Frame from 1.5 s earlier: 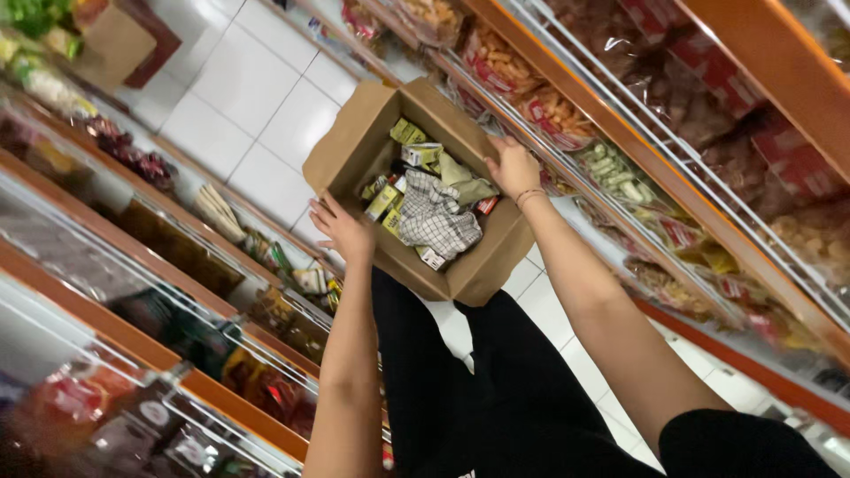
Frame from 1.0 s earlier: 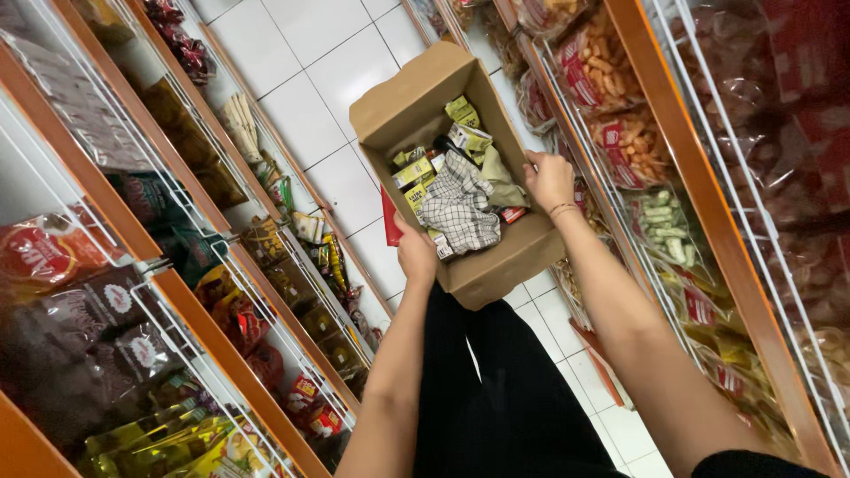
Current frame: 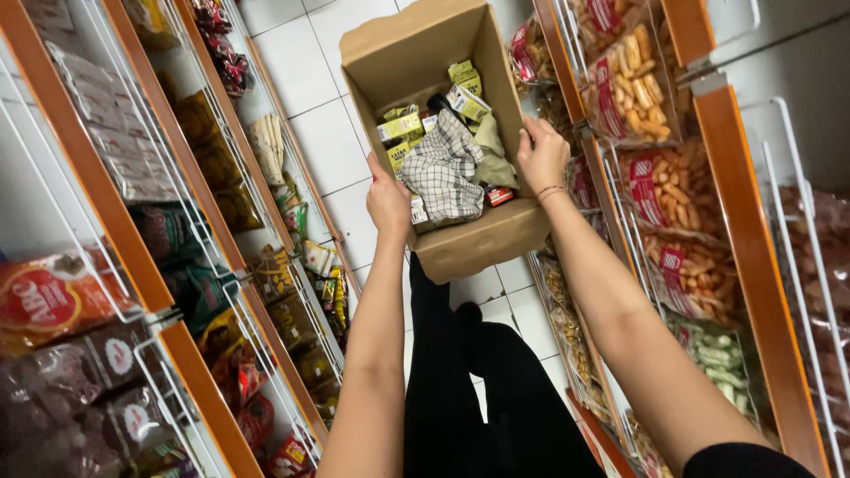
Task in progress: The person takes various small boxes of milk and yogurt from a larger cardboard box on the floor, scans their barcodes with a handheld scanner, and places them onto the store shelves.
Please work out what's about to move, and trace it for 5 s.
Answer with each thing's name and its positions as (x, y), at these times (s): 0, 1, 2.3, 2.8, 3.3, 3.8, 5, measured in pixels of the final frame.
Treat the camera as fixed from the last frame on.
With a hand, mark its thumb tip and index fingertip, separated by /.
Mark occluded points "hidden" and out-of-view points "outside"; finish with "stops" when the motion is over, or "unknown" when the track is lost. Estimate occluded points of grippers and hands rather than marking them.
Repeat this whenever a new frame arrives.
open brown cardboard box: (445, 146) (436, 124) (445, 137) stops
yellow Ultra Milk carton: (400, 127) (388, 90) (498, 64) outside outside hidden hidden
left hand: (394, 182)/(368, 154) (385, 100)/(367, 104) (474, 21)/(481, 59) outside outside unknown
right hand: (524, 133)/(524, 118) (498, 113)/(512, 94) (494, 51)/(507, 46) outside outside unknown

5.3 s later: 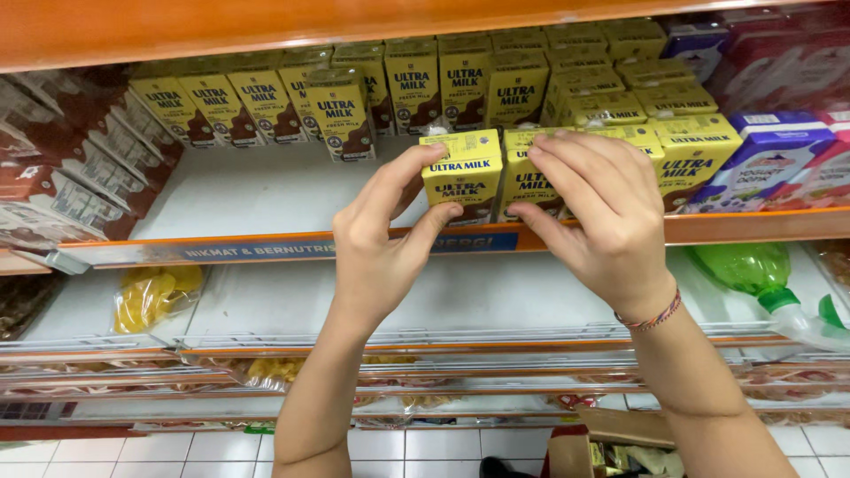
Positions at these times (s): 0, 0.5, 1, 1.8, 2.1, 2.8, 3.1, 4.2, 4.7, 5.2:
yellow Ultra Milk carton: hidden hidden hidden hidden outside outside outside outside (801, 456) (603, 323)
left hand: (455, 202)/(436, 148) (457, 207)/(442, 151) (466, 207)/(448, 150) (631, 422)/(630, 407) outside outside outside outside outside/(766, 409) (582, 374)/(560, 289)
right hand: (515, 206)/(537, 154) (504, 197)/(534, 152) (495, 193)/(528, 153) (684, 397)/(691, 378) outside outside outside outside (761, 473)/(790, 430) (588, 352)/(630, 276)

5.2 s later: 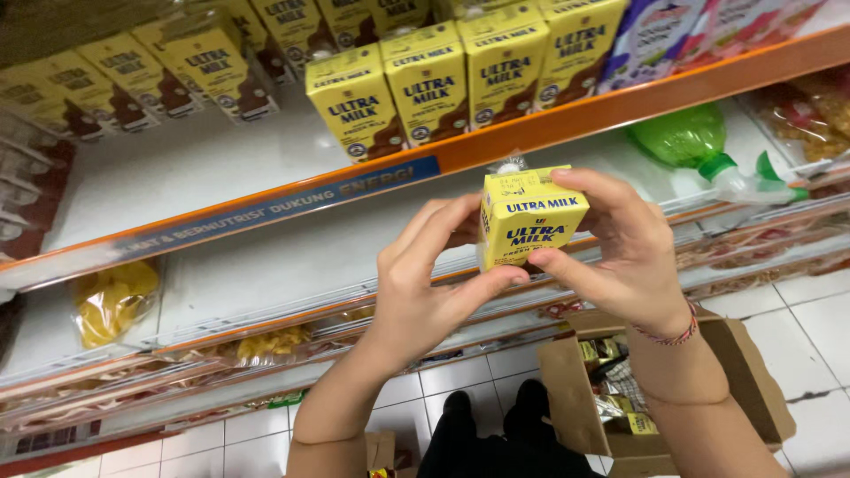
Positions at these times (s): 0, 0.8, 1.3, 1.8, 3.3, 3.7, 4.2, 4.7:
yellow Ultra Milk carton: (531, 223) (443, 110) (429, 85) (439, 92) hidden hidden hidden hidden
yellow Ultra Milk carton: (428, 86) (428, 86) (421, 36) (425, 31) hidden hidden hidden hidden
left hand: (525, 278)/(489, 200) (371, 136)/(339, 73) (368, 138)/(339, 71) (368, 135)/(337, 73) (675, 272)/(720, 253) (759, 376)/(798, 362) (661, 432)/(677, 436) (661, 426)/(673, 426)
right hand: (536, 257)/(560, 172) (463, 135)/(488, 82) (456, 120)/(462, 62) (470, 128)/(460, 62) (774, 238)/(800, 226) (842, 402)/outside (776, 445)/(789, 438) (761, 449)/(773, 443)

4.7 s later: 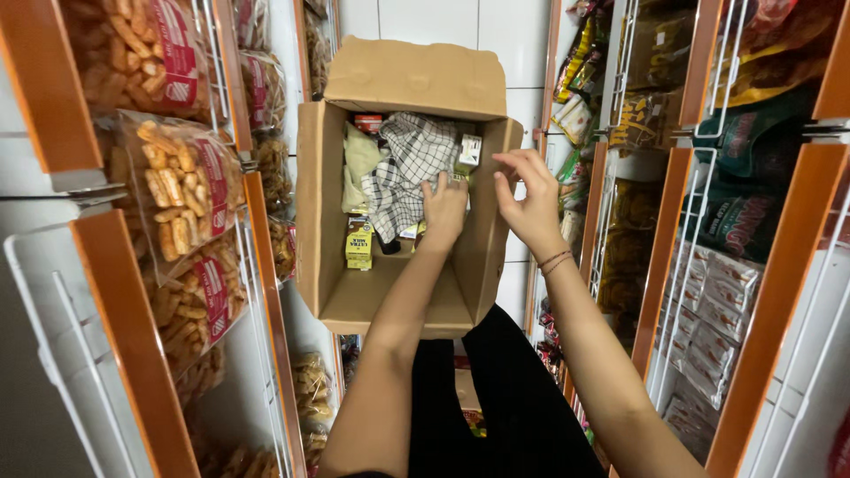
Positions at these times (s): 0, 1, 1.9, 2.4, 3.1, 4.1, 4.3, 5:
yellow Ultra Milk carton: hidden (468, 179) (451, 281) (338, 304) (495, 391) hidden outside (632, 440)
pale green cloth: (360, 166) (370, 153) (349, 287) outside outside outside hidden outside
left hand: (456, 197)/(460, 184) (384, 163)/(367, 168) (437, 331)/(256, 241) outside outside outside unknown
right hand: (500, 173)/(497, 157) (488, 142)/(483, 140) (464, 248)/(398, 183) (434, 328)/(368, 260) (749, 323)/(409, 189) unknown

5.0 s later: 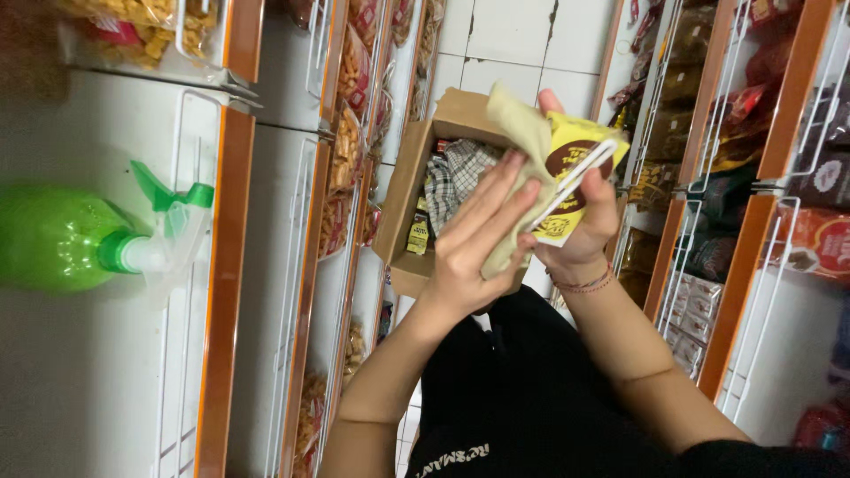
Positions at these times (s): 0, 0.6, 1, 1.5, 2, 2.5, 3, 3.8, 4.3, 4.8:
yellow Ultra Milk carton: (574, 179) (552, 171) (567, 203) (571, 208) hidden hidden hidden (544, 254) (576, 194) (525, 201)
pale green cloth: (521, 166) (440, 162) (437, 170) stops
white checkered cloth: (458, 179) (458, 179) (458, 179) (489, 159) (564, 227) (540, 236) (523, 243) (505, 224) (475, 196) (477, 195)
left hand: (533, 225)/(532, 179) (456, 176)/(448, 151) (471, 194)/(476, 155) (472, 183)/(476, 155) (548, 259)/(557, 203) (531, 246)/(520, 199) (532, 271)/(488, 203) (505, 206)/(486, 203) (482, 174)/(446, 172) (450, 221)/(422, 207)
right hand: (591, 176)/(542, 121) (584, 165)/(553, 136) (581, 206)/(561, 186) (577, 211)/(571, 193) (555, 245)/(535, 217) (535, 277)/(524, 256) (524, 258)/(534, 214) (494, 268)/(552, 218) (562, 190)/(587, 168) (526, 190)/(523, 183)

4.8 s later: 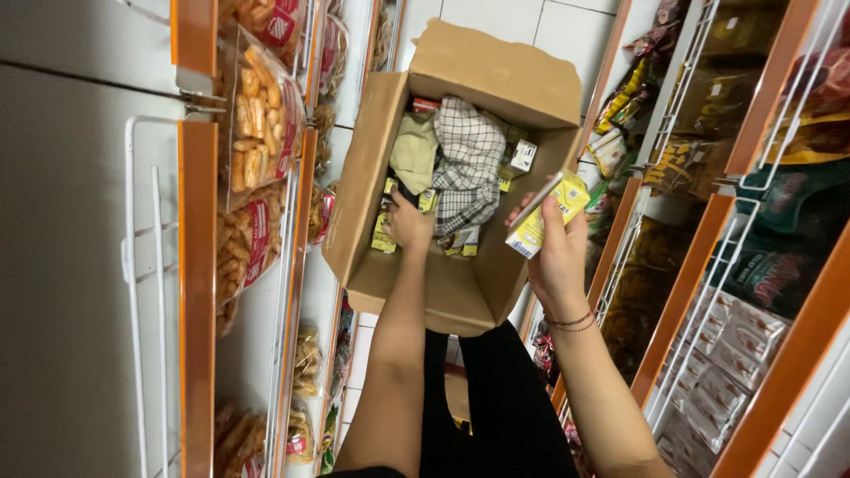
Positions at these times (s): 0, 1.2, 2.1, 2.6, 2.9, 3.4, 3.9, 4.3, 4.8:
yellow Ultra Milk carton: (549, 214) (560, 189) (578, 195) (604, 204) hidden hidden hidden hidden hidden
black handheld barcode scanner: (404, 195) (510, 320) (445, 129) (425, 163) (425, 163) (425, 163) (425, 163) hidden hidden
left hand: (429, 211)/(392, 191) (527, 348)/(509, 294) (457, 167)/(427, 138) (508, 222)/(526, 179) unknown
right hand: (552, 199)/(546, 185) (569, 170)/(556, 147) (586, 183)/(579, 166) (597, 256)/(637, 148) unknown

